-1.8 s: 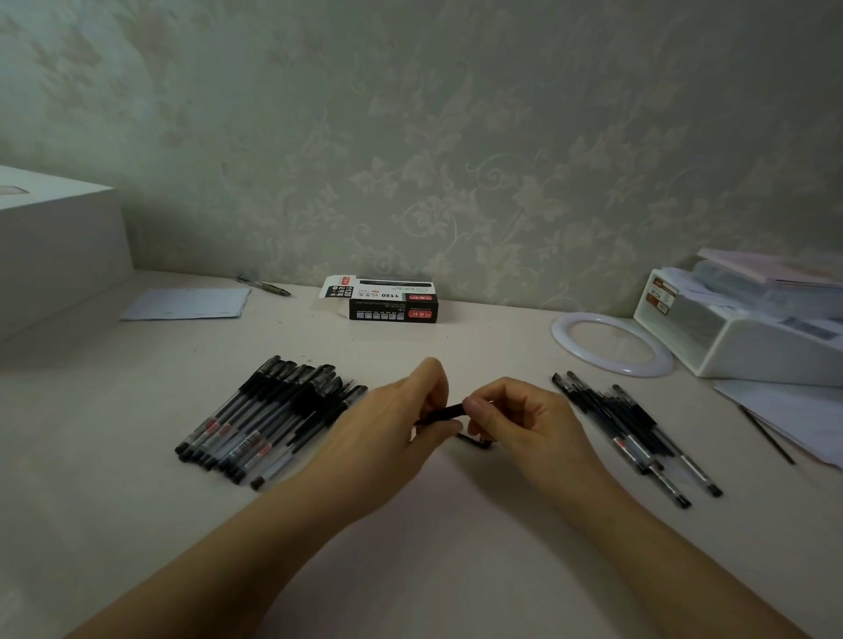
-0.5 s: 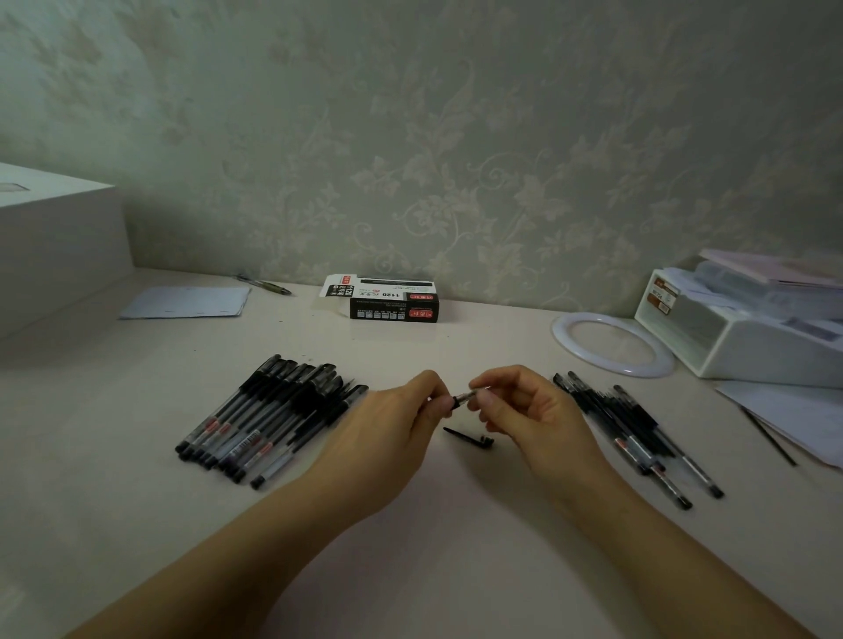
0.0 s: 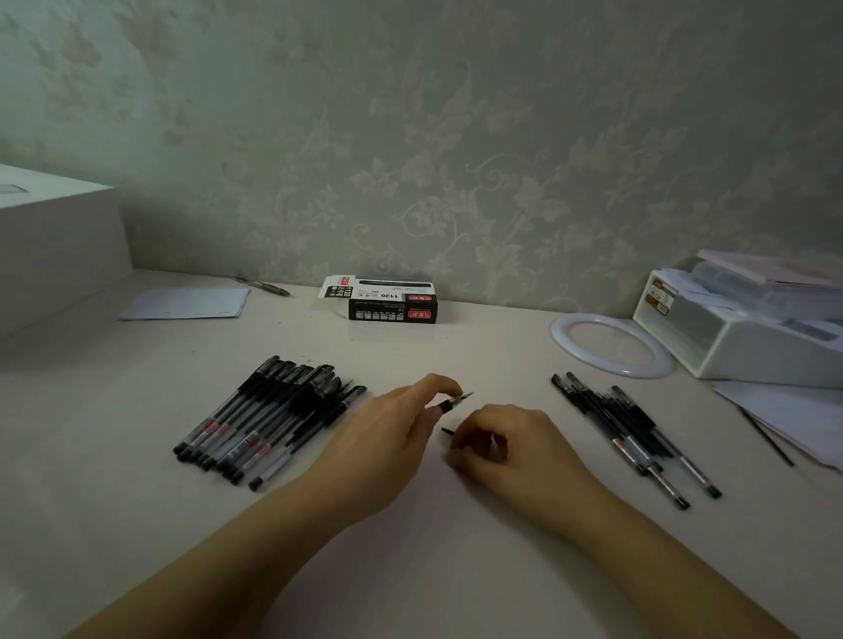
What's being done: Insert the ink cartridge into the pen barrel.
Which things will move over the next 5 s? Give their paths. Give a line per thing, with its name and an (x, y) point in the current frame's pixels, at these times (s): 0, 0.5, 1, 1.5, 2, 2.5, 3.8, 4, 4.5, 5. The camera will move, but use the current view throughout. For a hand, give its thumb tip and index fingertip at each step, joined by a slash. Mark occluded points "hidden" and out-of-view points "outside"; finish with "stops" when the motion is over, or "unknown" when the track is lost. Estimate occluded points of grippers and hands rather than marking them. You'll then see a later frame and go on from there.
clear pen barrel with black grip: (443, 407) (445, 407) (455, 397) (442, 391) (405, 378) (362, 388) (441, 395) (441, 396) (442, 395) (448, 411)
silver cone pen tip: (465, 423) (456, 452) stops
black ink cartridge: (465, 397) (478, 383) (497, 377) (552, 391) (524, 419) hidden hidden hidden hidden hidden
black ink cartridge: hidden hidden hidden hidden hidden (375, 413) (515, 380) (517, 379) (519, 380) (488, 397)
left hand: (441, 405)/(466, 393) (453, 414)/(472, 390) (460, 407)/(476, 383) (441, 398)/(448, 390) (398, 383)/(391, 385) (364, 398)/(346, 401) (441, 401)/(451, 392) (441, 400)/(451, 390) (442, 401)/(453, 391) (450, 414)/(464, 407)
right hand: (449, 450)/(451, 447) (470, 393)/(454, 393) (499, 371)/(479, 381) (567, 352)/(560, 359) (511, 415)/(519, 412) (522, 401)/(519, 382) (566, 356)/(544, 373) (568, 355)/(546, 374) (568, 358)/(548, 375) (517, 365)/(499, 391)

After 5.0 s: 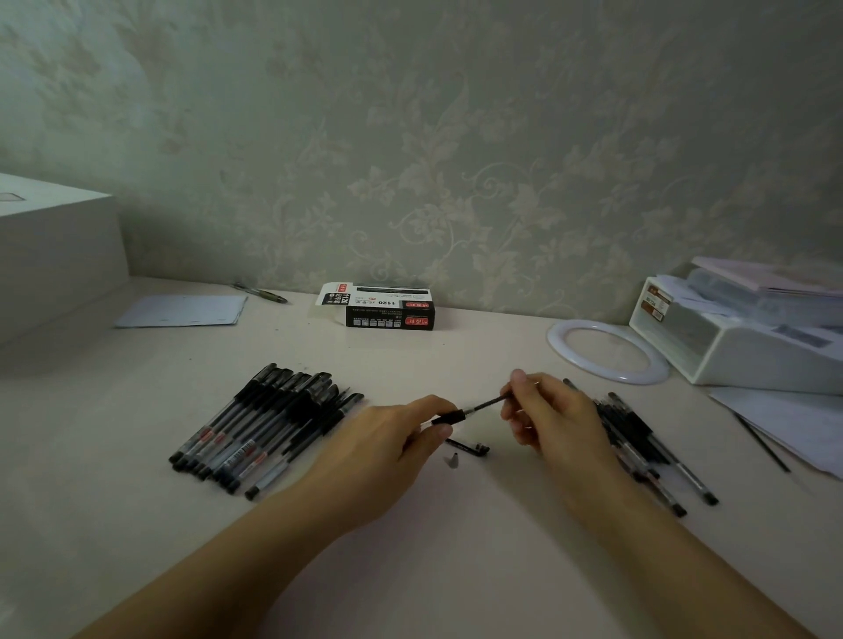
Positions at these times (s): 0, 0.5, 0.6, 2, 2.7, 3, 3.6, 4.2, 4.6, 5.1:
clear pen barrel with black grip: (445, 419) (436, 405) (437, 408) (445, 425) (439, 434) (439, 431) (438, 430) (411, 405) (412, 414) (417, 418)
pen cap with black clip: (468, 448) (468, 448) (468, 448) (468, 448) (468, 448) (468, 448) (468, 448) (468, 448) (477, 420) (478, 411)
silver cone pen tip: (453, 461) (453, 461) (454, 458) (461, 424) (474, 431) (466, 428) (464, 428) (442, 397) (445, 407) (450, 413)
black ink cartridge: (485, 404) (464, 393) (465, 394) hidden hidden hidden hidden hidden hidden hidden
left hand: (447, 422)/(461, 414) (440, 410)/(448, 400) (439, 413)/(450, 402) (449, 428)/(447, 439) (458, 437)/(462, 428) (453, 433)/(451, 434) (454, 433)/(452, 432) (427, 405)/(419, 407) (427, 411)/(421, 418) (433, 417)/(427, 423)
right hand: (513, 372)/(496, 398) (434, 468)/(444, 446) (439, 467)/(443, 457) (464, 429)/(463, 419) (471, 400)/(479, 454) (462, 417)/(469, 435) (462, 423)/(468, 447) (453, 438)/(468, 426) (475, 422)/(473, 415) (477, 415)/(474, 405)

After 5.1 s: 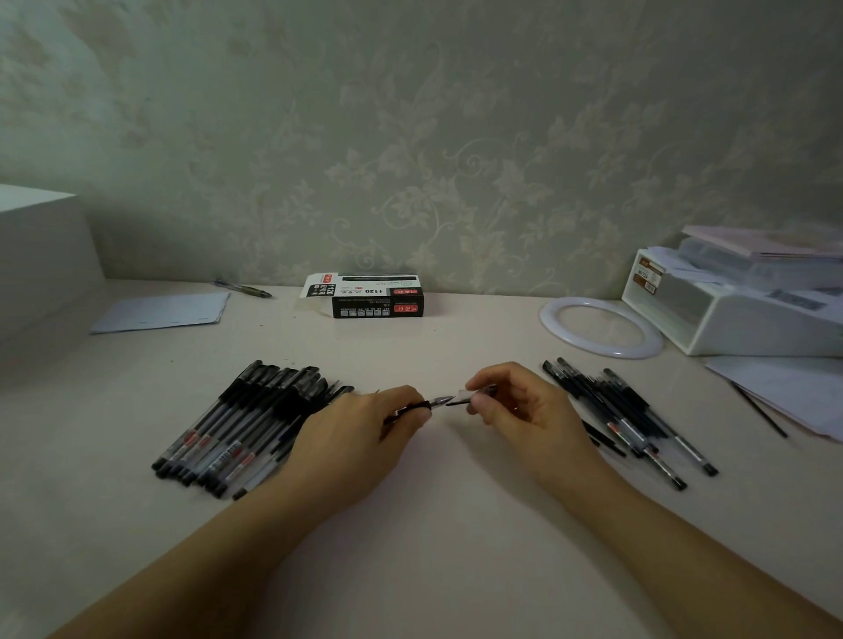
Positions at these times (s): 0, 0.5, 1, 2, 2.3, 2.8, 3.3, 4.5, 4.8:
clear pen barrel with black grip: (408, 407) (407, 407) (423, 417) (293, 370) (302, 376) hidden hidden hidden hidden
pen cap with black clip: (470, 397) (470, 395) (460, 411) (309, 358) (317, 367) hidden hidden hidden hidden
pile of black gel pens: (241, 426) (241, 426) (241, 426) (241, 426) (241, 426) (215, 418) (216, 423) (235, 428) (235, 428)
left hand: (424, 405)/(419, 412) (425, 406)/(420, 422) (440, 419)/(441, 431) (287, 368)/(286, 365) (305, 366)/(289, 356) (359, 405)/(334, 352) (386, 423)/(333, 357) (432, 420)/(427, 392) (428, 421)/(425, 398)
right hand: (470, 400)/(466, 391) (471, 398)/(467, 390) (456, 418)/(450, 408) (464, 399)/(457, 391) (465, 401)/(456, 394) (465, 404)/(456, 398) (463, 406)/(454, 398) (564, 379)/(569, 388) (577, 387)/(591, 389)

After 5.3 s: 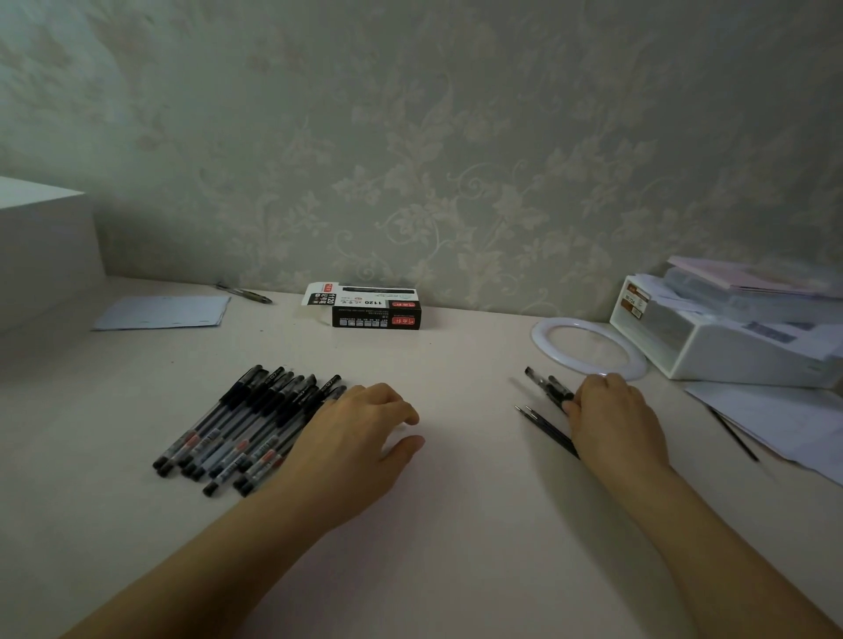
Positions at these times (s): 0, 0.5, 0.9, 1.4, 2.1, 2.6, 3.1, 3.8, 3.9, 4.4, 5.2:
clear pen barrel with black grip: (558, 394) (454, 404) (422, 425) (432, 427) (434, 437) (437, 436) (440, 427) (427, 426) (427, 425) (426, 427) (422, 419)
pen cap with black clip: (536, 377) (493, 386) (447, 423) (467, 419) hidden hidden hidden (452, 426) stops
silver cone pen tip: hidden hidden hidden (446, 423) (450, 426) (453, 427) (452, 424) (481, 405) (479, 408) (468, 422) (449, 446)
black ink cartridge: hidden hidden hidden hidden hidden hidden hidden (445, 418) (444, 417) (440, 423) (470, 391)
left hand: (426, 429)/(425, 410) (440, 427)/(446, 400) (432, 424)/(428, 429) (461, 440)/(423, 448) (445, 435)/(444, 430) (454, 439)/(434, 442) (446, 429)/(434, 441) (436, 423)/(441, 425) (436, 424)/(444, 417) (436, 427)/(450, 417) (444, 417)/(462, 369)
right hand: (569, 395)/(583, 400) (440, 409)/(440, 404) (444, 408)/(446, 420) (456, 404)/(464, 414) (443, 421)/(449, 450) (452, 427)/(448, 428) (451, 419)/(449, 436) (475, 402)/(478, 400) (463, 419)/(469, 416) (436, 449)/(440, 438) (496, 373)/(482, 377)

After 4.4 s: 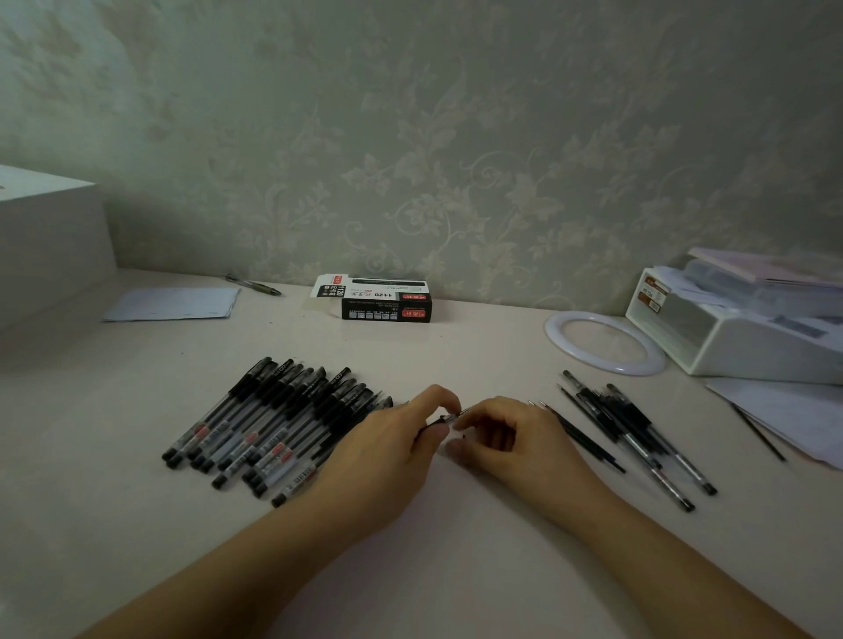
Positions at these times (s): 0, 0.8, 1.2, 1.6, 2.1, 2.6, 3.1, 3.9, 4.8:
clear pen barrel with black grip: (439, 422) (435, 413) (382, 386) (371, 395) (379, 403) (421, 396) (416, 408) (419, 408) (419, 429)
silver cone pen tip: (481, 417) (462, 442) (462, 442) (462, 442) (462, 442) (462, 442) (462, 442) (462, 442) hidden
black ink cartridge: (453, 418) (486, 385) (529, 383) (543, 410) hidden hidden hidden (573, 435) (573, 435)
black ink cartridge: hidden hidden (400, 408) (400, 408) (397, 417) (460, 401) (503, 385) (448, 396) hidden
left hand: (449, 422)/(464, 411) (458, 411)/(476, 362) (398, 386)/(387, 393) (390, 399)/(365, 412) (380, 398)/(362, 416) (450, 408)/(438, 409) (440, 402)/(451, 395) (443, 406)/(456, 390) (450, 424)/(456, 417)
right hand: (448, 444)/(453, 433) (512, 366)/(496, 371) (531, 387)/(528, 392) (534, 406)/(524, 400) (522, 387)/(513, 375) (471, 395)/(462, 396) (539, 369)/(517, 371) (445, 441)/(451, 426) (457, 424)/(454, 414)

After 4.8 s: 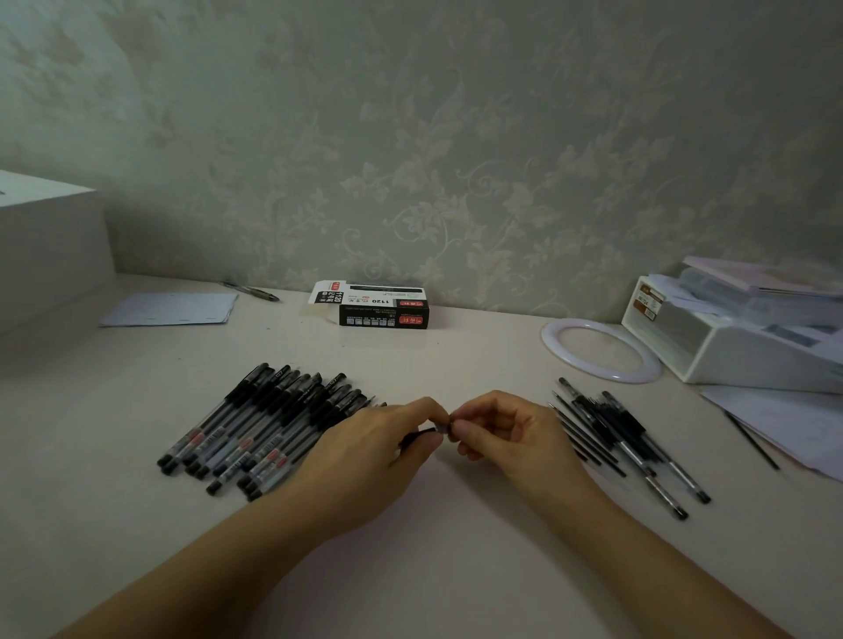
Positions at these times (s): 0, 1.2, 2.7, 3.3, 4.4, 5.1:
clear pen barrel with black grip: (414, 436) (421, 428) (400, 423) (408, 425) (425, 427) (309, 380)
pen cap with black clip: hidden hidden (458, 430) (461, 422) (462, 427) (321, 371)
left hand: (445, 431)/(451, 423) (442, 428)/(447, 427) (418, 417)/(419, 422) (424, 420)/(430, 420) (439, 420)/(449, 417) (296, 368)/(299, 368)
right hand: (453, 431)/(449, 421) (449, 413)/(462, 454) (460, 430)/(458, 428) (455, 425)/(446, 421) (448, 434)/(438, 426) (471, 408)/(464, 391)

